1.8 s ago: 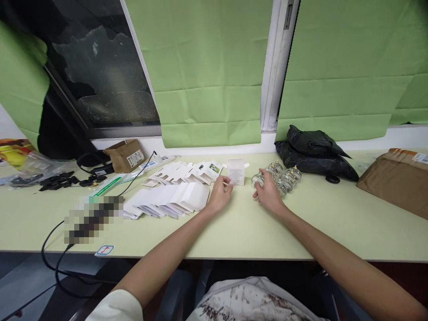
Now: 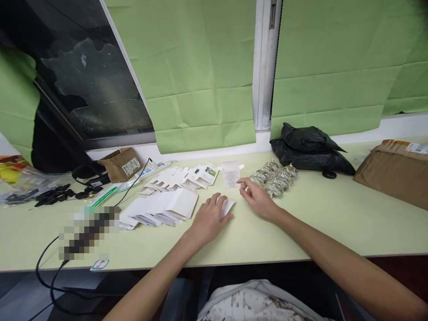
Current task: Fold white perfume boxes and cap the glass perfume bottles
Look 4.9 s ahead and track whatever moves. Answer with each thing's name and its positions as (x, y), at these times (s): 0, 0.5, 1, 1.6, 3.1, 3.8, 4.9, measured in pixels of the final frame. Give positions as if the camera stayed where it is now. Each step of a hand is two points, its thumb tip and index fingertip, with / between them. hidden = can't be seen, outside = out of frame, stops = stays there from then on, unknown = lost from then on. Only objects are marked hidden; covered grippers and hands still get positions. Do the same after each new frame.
plain white cardboard insert: (226, 207) (225, 196) (233, 196) (229, 187) (230, 185) (234, 190) (243, 177)
left hand: (229, 215)/(227, 201) (231, 192)/(230, 185) (231, 190)/(236, 184) (226, 184)/(221, 175) (235, 194)/(229, 183) (239, 203)/(236, 186) (233, 190)/(223, 174)
right hand: (242, 190)/(237, 184) (241, 189)/(238, 184) (240, 190)/(240, 179) (242, 189)/(245, 173) (242, 187)/(239, 181) (238, 195)/(235, 192) (246, 182)/(245, 180)

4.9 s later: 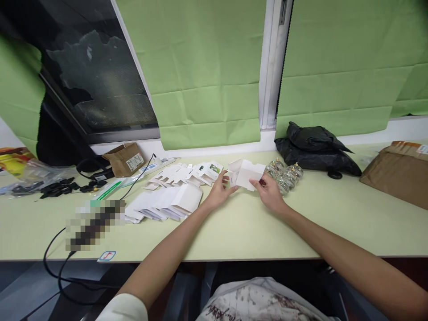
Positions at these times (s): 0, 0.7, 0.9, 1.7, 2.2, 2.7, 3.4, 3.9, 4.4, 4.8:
white perfume box with green picture: (234, 174) (234, 177) (236, 179) (237, 190) (240, 184) (240, 186) (239, 187) (244, 188) (243, 188) (246, 193)
plain white cardboard insert: (249, 175) (252, 173) (251, 173) (254, 172) (255, 177) (246, 185) (244, 185) (246, 187) (244, 187) (244, 191)
left hand: (238, 188)/(228, 171) (234, 187)/(231, 174) (229, 189)/(228, 182) (237, 193)/(239, 183) (228, 188)/(234, 178) (229, 189)/(234, 178) (229, 189)/(233, 178) (229, 192)/(237, 180) (231, 191)/(237, 181) (230, 195)/(239, 183)
right hand: (252, 179)/(250, 178) (254, 177)/(252, 173) (255, 176)/(252, 171) (258, 173)/(256, 175) (259, 181)/(256, 180) (255, 187)/(247, 183) (255, 186)/(249, 184) (255, 185)/(249, 184) (256, 187)/(248, 184) (252, 187)/(248, 190)

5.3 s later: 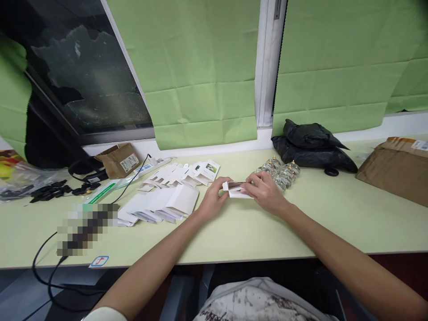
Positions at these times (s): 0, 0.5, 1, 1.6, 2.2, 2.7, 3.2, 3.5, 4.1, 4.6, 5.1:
white perfume box with green picture: (238, 190) (236, 190) (236, 190) (234, 189) (234, 190) (229, 179) (220, 174) (230, 179) (227, 180) stops
left hand: (228, 192)/(233, 182) (224, 192)/(231, 181) (226, 192)/(231, 181) (225, 192)/(230, 182) (225, 192)/(229, 181) (226, 185)/(222, 177) (220, 176)/(211, 171) (230, 185)/(223, 182) (228, 184)/(221, 176) (225, 184)/(217, 182) (224, 184)/(218, 180)
right hand: (243, 190)/(243, 190) (242, 190)/(241, 186) (244, 190)/(236, 188) (241, 195)/(236, 188) (240, 197)/(234, 187) (242, 191)/(237, 175) (246, 187)/(243, 173) (245, 188)/(242, 175) (244, 190)/(242, 178) (247, 187)/(245, 187) (244, 190)/(242, 191)

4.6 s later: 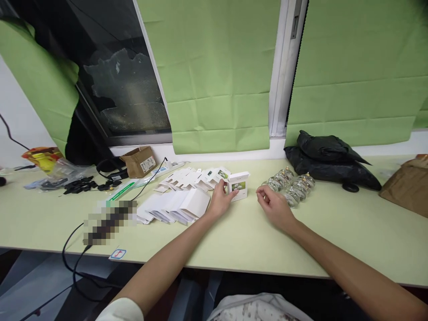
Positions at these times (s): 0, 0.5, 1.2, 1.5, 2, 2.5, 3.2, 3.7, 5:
white perfume box with green picture: (237, 186) (238, 184) (258, 174) (257, 167) stops
white perfume box with green picture: (221, 175) (221, 175) (221, 175) (221, 175) (221, 175) (224, 177) (244, 192) stops
left hand: (237, 190)/(230, 188) (237, 190)/(231, 186) (244, 179)/(242, 172) (246, 174)/(243, 167) (244, 181)/(240, 166) (228, 188)/(224, 179) (238, 191)/(237, 188) (240, 190)/(234, 184) (231, 180)/(220, 177)
right hand: (260, 195)/(258, 195) (256, 198)/(254, 199) (250, 209)/(250, 213) (250, 209)/(251, 213) (250, 209)/(251, 213) (251, 209)/(251, 213) (255, 199)/(253, 190) (253, 202)/(248, 198) (253, 205)/(249, 206)

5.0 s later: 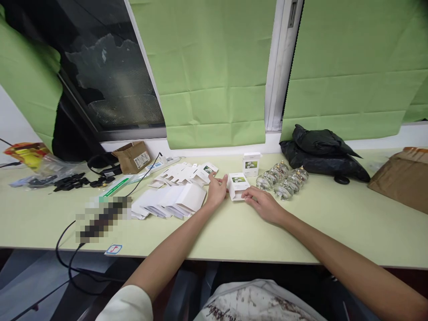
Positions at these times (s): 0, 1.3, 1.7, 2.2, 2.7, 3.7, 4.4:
white perfume box with green picture: (238, 185) (234, 186) (235, 184) (235, 183) (242, 182) (247, 180) (243, 180)
left hand: (227, 175)/(216, 172) (234, 182)/(221, 178) (232, 178)/(222, 175) (229, 176)/(228, 173) (231, 179)/(230, 173) (235, 189)/(242, 176) (239, 184)/(239, 178)
right hand: (247, 199)/(244, 200) (246, 200)/(241, 203) (249, 194)/(247, 191) (249, 194)/(245, 181) (249, 193)/(243, 179) (253, 186)/(250, 174) (252, 187)/(252, 172)

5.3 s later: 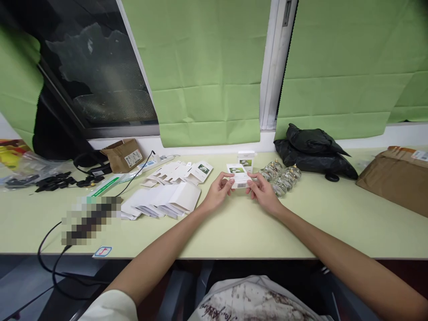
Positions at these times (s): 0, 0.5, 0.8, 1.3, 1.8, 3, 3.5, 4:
white perfume box with green picture: (239, 177) (238, 177) (236, 167) (233, 167) (235, 170) stops
left hand: (234, 180)/(234, 178) (234, 181)/(234, 178) (233, 181)/(232, 176) (228, 180)/(225, 182) (226, 178)/(225, 169) (228, 186)/(228, 176) (230, 188)/(231, 179) (217, 191)/(215, 179)
right hand: (249, 182)/(247, 177) (250, 182)/(246, 179) (248, 184)/(245, 175) (244, 189)/(243, 173) (243, 190)/(243, 172) (243, 192)/(242, 179) (242, 191)/(242, 178) (243, 191)/(242, 183)

